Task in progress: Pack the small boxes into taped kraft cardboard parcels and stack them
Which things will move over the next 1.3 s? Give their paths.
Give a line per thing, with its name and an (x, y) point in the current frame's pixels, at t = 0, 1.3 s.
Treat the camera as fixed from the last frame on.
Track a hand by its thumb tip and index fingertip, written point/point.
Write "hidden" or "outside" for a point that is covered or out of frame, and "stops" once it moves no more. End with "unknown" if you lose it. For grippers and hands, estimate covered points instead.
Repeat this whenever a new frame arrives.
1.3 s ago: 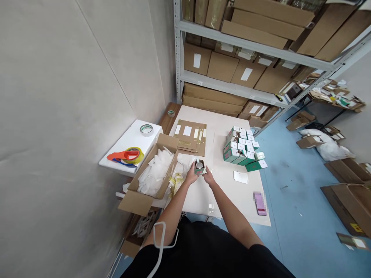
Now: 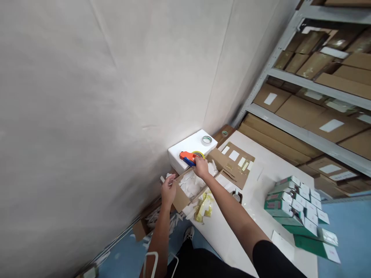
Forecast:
orange and blue tape dispenser with yellow tape: (191, 158) (280, 274)
left hand: (175, 179)/(176, 175) (278, 233)/(276, 229)
right hand: (194, 166)/(194, 162) (282, 277)/(278, 274)

